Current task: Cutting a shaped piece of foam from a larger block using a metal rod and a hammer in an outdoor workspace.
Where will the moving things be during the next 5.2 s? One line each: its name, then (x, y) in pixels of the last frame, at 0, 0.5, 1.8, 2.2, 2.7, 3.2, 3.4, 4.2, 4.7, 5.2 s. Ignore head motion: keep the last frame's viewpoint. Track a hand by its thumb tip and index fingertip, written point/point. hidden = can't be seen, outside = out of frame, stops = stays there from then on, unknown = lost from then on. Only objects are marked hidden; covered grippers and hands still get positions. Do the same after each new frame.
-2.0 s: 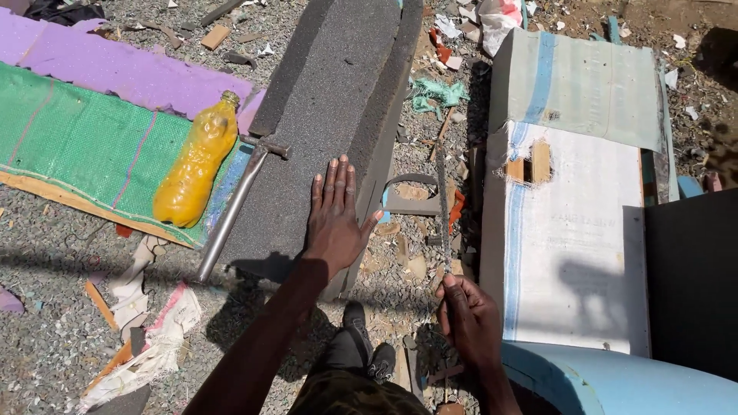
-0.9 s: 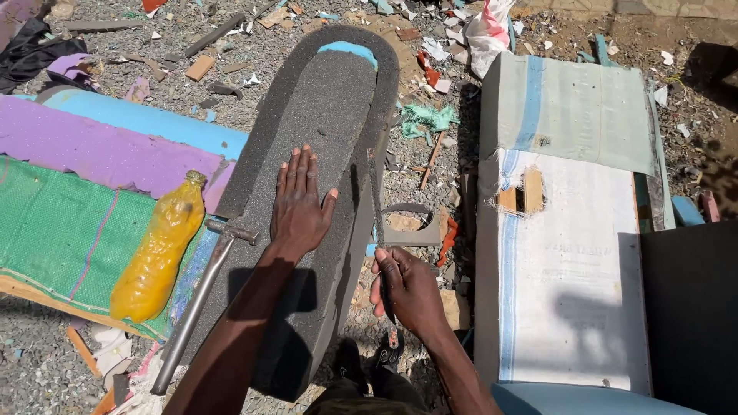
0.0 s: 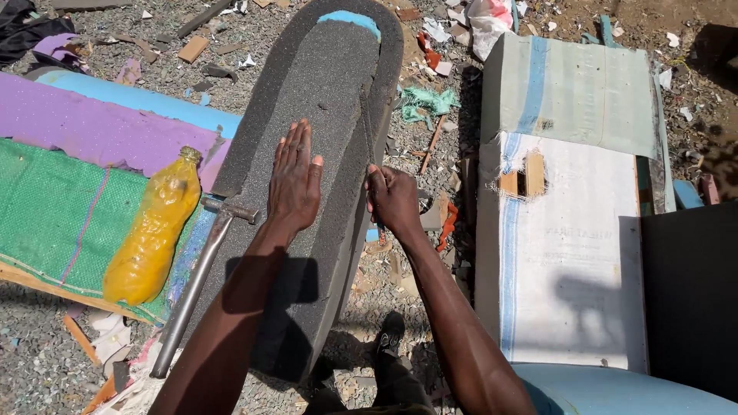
thin metal hacksaw blade: (371, 156) (356, 203) (346, 255) (381, 162) (387, 155) (419, 175) (415, 95) outside outside outside
left hand: (319, 158)/(309, 128) (310, 178)/(308, 148) (306, 201)/(317, 176) (323, 186)/(323, 158) (337, 143)/(323, 117) (343, 135)/(330, 112) (346, 133)/(328, 110) (346, 131)/(316, 114) (348, 142)/(320, 111) (348, 32)/(318, 34)
right hand: (374, 168)/(368, 193) (357, 225)/(351, 249) (349, 269)/(345, 295) (388, 176)/(383, 204) (404, 175)/(415, 205) (430, 184)/(437, 211) (424, 109)/(425, 137) (445, 7)/(439, 33) (408, 65)/(404, 76) outside

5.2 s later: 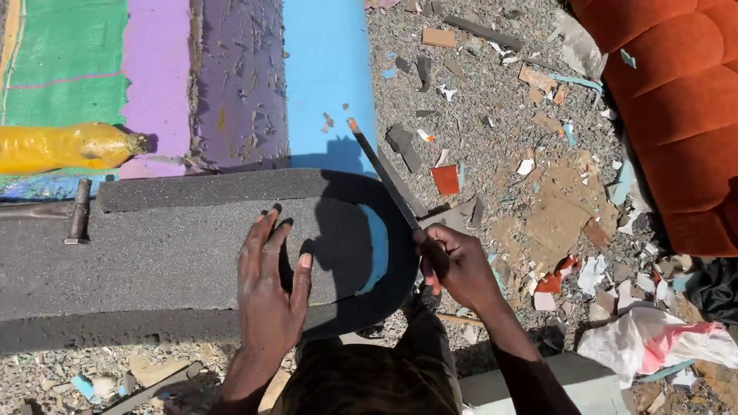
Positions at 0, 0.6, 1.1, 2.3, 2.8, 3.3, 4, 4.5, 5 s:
thin metal hacksaw blade: (398, 202) (399, 206) (371, 196) (378, 163) (258, 159) (325, 151) (332, 144) (319, 147) (245, 161)
left hand: (305, 263)/(289, 227) (296, 233)/(263, 221) (296, 232)/(257, 214) (358, 189)/(318, 223) (356, 188)/(321, 224) (353, 184)/(319, 223) (353, 191)/(308, 233) (358, 186)/(316, 222) (349, 181)/(315, 217)
right hand: (417, 244)/(420, 262) (437, 218)/(449, 234) (414, 198)/(433, 213) (429, 146)/(434, 157) (293, 141)/(313, 149) (359, 120)/(380, 122) (354, 120)/(376, 116) (351, 118)/(369, 114) (279, 139)/(303, 141)

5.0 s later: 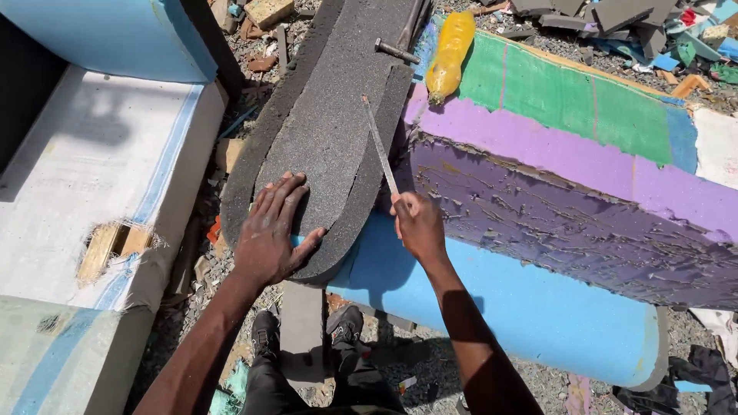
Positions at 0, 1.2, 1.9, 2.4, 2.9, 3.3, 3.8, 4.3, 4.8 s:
thin metal hacksaw blade: (384, 161) (352, 246) (363, 247) (399, 158) (403, 134) (371, 270) (360, 275) (354, 245) (354, 215)
left hand: (326, 230)/(308, 190) (303, 229)/(300, 201) (302, 229)/(301, 193) (307, 227)/(304, 201) (306, 227)/(305, 201) (308, 227)/(311, 197) (307, 222)/(308, 198) (305, 224)/(305, 200) (294, 223)/(297, 194)
right hand: (395, 195)/(391, 217) (358, 288)/(346, 301) (371, 289)/(368, 303) (403, 186)/(399, 205) (405, 153)/(401, 170) (391, 317)/(384, 327) (377, 319)/(369, 336) (368, 292)/(359, 310) (358, 248)/(351, 263)

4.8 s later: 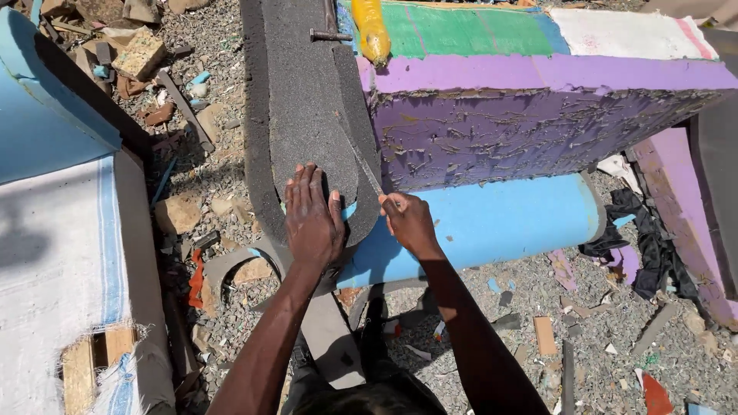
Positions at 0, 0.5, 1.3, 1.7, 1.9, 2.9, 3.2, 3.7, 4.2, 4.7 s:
thin metal hacksaw blade: (369, 175) (366, 190) (349, 278) (367, 247) (329, 301) (356, 213) (314, 293) (329, 280) (376, 208) (365, 232)
left hand: (336, 193)/(322, 173) (321, 199)/(316, 176) (291, 198)/(307, 178) (286, 181)/(306, 167) (274, 183)/(299, 169) (294, 151)/(305, 148) (296, 148)/(307, 142) (296, 151)/(306, 149) (295, 152)/(306, 149) (296, 152)/(308, 143)
right hand: (385, 199)/(383, 216) (383, 226)/(374, 238) (360, 326)/(351, 338) (375, 273)/(361, 284) (331, 350)/(322, 367) (358, 247)/(347, 262) (309, 348)/(308, 379) (332, 331)/(325, 355) (381, 234)/(372, 250) (363, 265)/(357, 283)

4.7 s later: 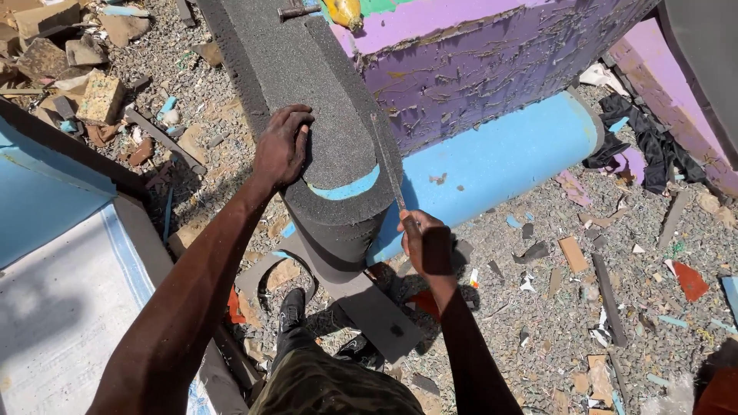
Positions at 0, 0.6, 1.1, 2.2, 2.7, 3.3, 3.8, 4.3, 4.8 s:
thin metal hacksaw blade: (393, 182) (386, 188) (371, 194) (325, 221) (314, 233) (298, 246) (303, 245) (316, 193) (360, 202)
left hand: (305, 123)/(313, 113) (307, 122)/(314, 113) (307, 121)/(316, 112) (329, 182)/(332, 183) (330, 171)/(344, 176) (326, 174)/(337, 183) (204, 163)/(194, 147) (220, 127)/(224, 126) (313, 124)/(300, 109)
right hand: (401, 213)/(399, 233) (389, 221)/(386, 241) (371, 231)/(366, 249) (300, 255)/(287, 272) (291, 265)/(277, 282) (287, 270)/(279, 292) (292, 294)/(289, 319) (316, 230)/(308, 256) (367, 242)/(364, 268)

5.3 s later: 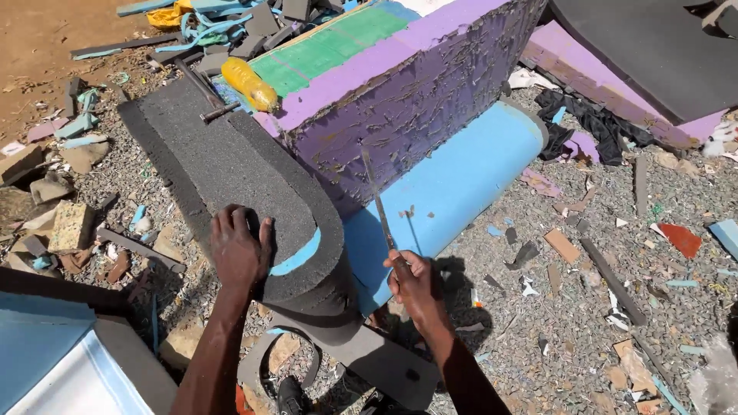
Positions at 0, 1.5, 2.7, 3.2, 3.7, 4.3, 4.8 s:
thin metal hacksaw blade: (383, 219) (324, 255) (333, 245) (340, 242) (330, 285) (328, 271) (330, 267)
left hand: (265, 219)/(247, 216) (261, 218)/(242, 213) (321, 253)/(321, 261) (329, 267)/(326, 266) (306, 239)/(319, 238) (292, 228)/(304, 214) (296, 261)/(312, 266)
right hand: (392, 255)/(384, 268) (353, 290)/(356, 310) (330, 293)/(322, 307) (337, 288)/(329, 301) (317, 332)/(316, 344) (318, 317)/(316, 331) (317, 320)/(317, 334)

